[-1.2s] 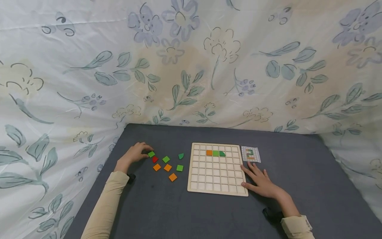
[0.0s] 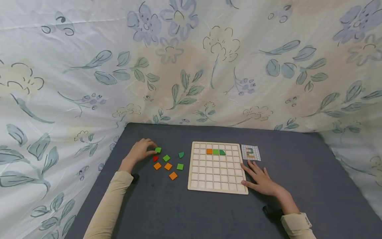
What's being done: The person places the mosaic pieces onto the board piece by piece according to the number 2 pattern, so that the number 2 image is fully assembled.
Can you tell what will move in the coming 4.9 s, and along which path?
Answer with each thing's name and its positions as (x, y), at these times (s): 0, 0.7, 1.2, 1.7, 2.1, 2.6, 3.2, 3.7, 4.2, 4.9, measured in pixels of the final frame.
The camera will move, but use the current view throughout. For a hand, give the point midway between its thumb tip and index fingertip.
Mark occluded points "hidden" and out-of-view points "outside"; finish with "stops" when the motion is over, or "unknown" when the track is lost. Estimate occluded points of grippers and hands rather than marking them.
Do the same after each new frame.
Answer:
light green square tile: (158, 150) (170, 149) (179, 149) (189, 147) (197, 148) (206, 150) (214, 152) (218, 153) (222, 155) (222, 157)
left hand: (158, 151) (170, 151) (179, 151) (189, 149) (197, 149) (206, 152) (213, 153) (219, 155) (223, 158) (223, 159)

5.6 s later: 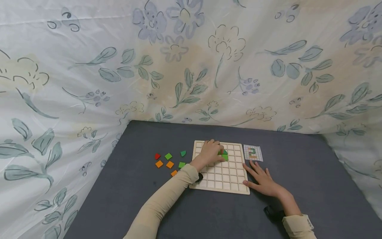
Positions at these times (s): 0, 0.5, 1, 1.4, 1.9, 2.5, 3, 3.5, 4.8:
left hand: (226, 158) (225, 158) (222, 156) (220, 154) (215, 153) (206, 151) (196, 148) (188, 150) (183, 155)

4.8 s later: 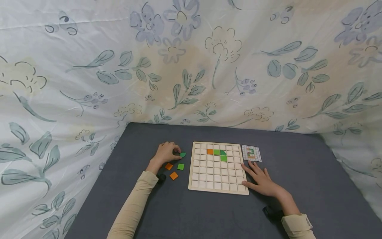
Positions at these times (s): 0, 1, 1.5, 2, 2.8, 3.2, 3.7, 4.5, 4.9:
dark green quarter-circle tile: (183, 155) (193, 154) (200, 156) (207, 158) (217, 161) (220, 162) (223, 164) stops
left hand: (182, 157) (192, 156) (199, 158) (207, 160) (216, 162) (220, 164) (223, 166) stops

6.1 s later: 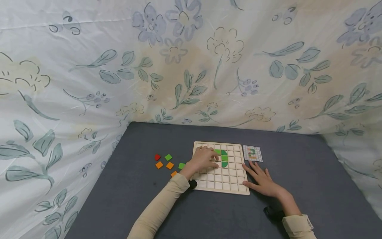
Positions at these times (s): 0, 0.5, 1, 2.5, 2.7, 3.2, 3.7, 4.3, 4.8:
light green square tile: (168, 157) (168, 157) (168, 157) (168, 157) (168, 157) (167, 157) (169, 156) (180, 156) (188, 157)
left hand: (220, 164) (211, 161) (202, 158) (175, 157) (173, 157) (169, 158) (171, 157) (181, 157) (189, 158)

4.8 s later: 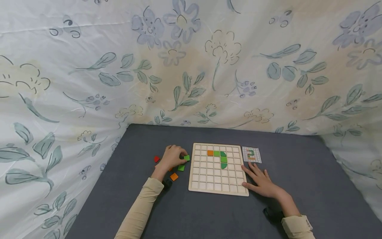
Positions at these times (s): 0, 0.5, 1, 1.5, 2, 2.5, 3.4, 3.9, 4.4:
light green square tile: (187, 158) (193, 159) (199, 159) (207, 161) (214, 164) (217, 165) stops
left hand: (188, 159) (195, 160) (202, 160) (209, 162) (216, 164) (219, 166) (218, 166) (213, 163) (207, 161)

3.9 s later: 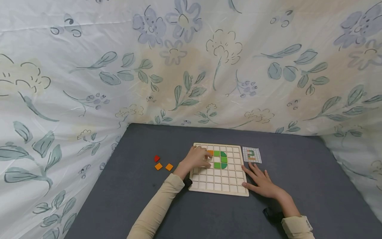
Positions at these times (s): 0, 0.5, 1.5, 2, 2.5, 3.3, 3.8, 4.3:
left hand: (213, 163) (207, 161) (192, 158) (182, 157) (173, 157) (161, 159) stops

